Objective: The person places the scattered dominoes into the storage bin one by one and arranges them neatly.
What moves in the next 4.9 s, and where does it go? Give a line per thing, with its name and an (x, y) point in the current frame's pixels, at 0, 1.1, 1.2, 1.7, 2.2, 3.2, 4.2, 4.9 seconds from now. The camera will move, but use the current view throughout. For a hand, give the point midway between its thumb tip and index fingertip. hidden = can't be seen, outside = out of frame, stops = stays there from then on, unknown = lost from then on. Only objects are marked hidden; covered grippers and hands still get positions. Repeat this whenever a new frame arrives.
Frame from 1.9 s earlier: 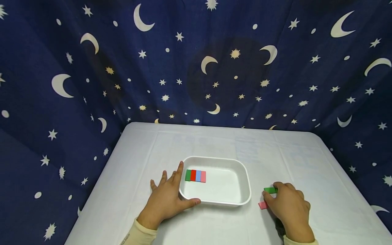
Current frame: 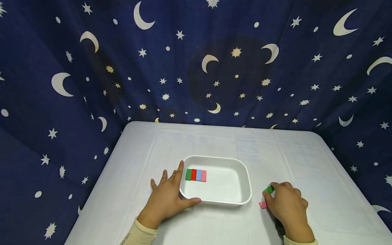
green domino: (269, 190) (266, 183) (264, 177) (248, 155) (226, 160) (216, 158) (211, 173) (207, 174)
right hand: (276, 190) (273, 185) (271, 176) (255, 155) (233, 161) (223, 160) (216, 175) (213, 175)

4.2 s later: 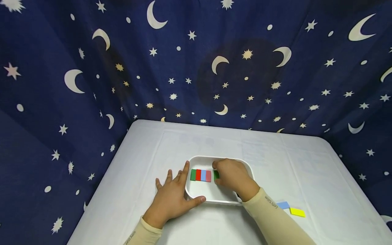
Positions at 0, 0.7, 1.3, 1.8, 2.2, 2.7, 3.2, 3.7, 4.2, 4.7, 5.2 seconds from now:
right hand: (222, 177) (219, 177) (220, 177) (225, 176) (234, 172) (250, 182) (262, 193) (267, 195) (273, 191) (289, 202) (290, 202)

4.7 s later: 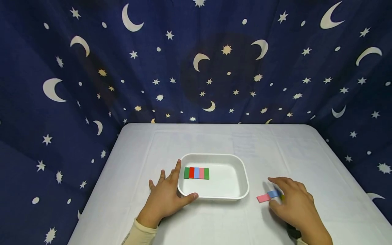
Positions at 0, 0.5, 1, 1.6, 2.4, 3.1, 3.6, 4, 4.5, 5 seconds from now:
light blue domino: (273, 194) (275, 194) (275, 191) (266, 191) (264, 191) (262, 192) (262, 190) (251, 175) (233, 161) (216, 150)
right hand: (277, 190) (278, 190) (279, 190) (275, 191) (273, 192) (270, 193) (268, 189) (258, 174) (242, 161) (225, 151)

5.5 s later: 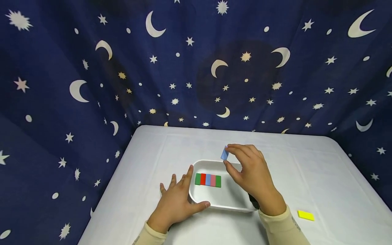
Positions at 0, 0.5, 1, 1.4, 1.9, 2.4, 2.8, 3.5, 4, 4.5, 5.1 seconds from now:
light blue domino: (225, 154) (219, 157) (217, 167) (219, 178) (225, 182) stops
right hand: (233, 156) (226, 160) (223, 170) (226, 179) (231, 182) (230, 179) (230, 181) (228, 180) (228, 178) (233, 177) (238, 172)

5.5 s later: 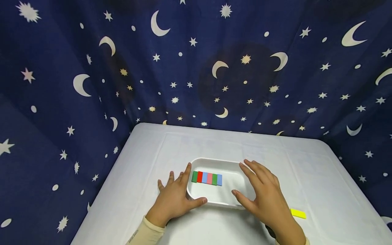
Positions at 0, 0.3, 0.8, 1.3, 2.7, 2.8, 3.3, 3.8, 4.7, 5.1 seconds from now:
right hand: (244, 179) (256, 186) (268, 193) (271, 192) (271, 211) (272, 212) (275, 212) (274, 211) (274, 206) (274, 206)

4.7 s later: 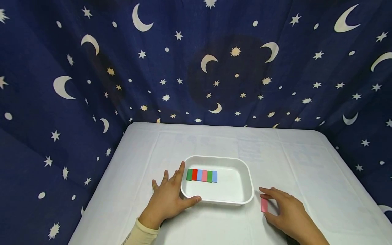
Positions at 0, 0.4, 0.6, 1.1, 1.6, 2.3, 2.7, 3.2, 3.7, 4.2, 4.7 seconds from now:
pink domino: (264, 205) (264, 204) (264, 204) (264, 204) (263, 204) (263, 203) (263, 204) (263, 203) (264, 200) (264, 179) (246, 163)
right hand: (270, 202) (270, 201) (270, 202) (269, 202) (270, 202) (269, 201) (270, 202) (269, 201) (267, 199) (269, 178) (253, 162)

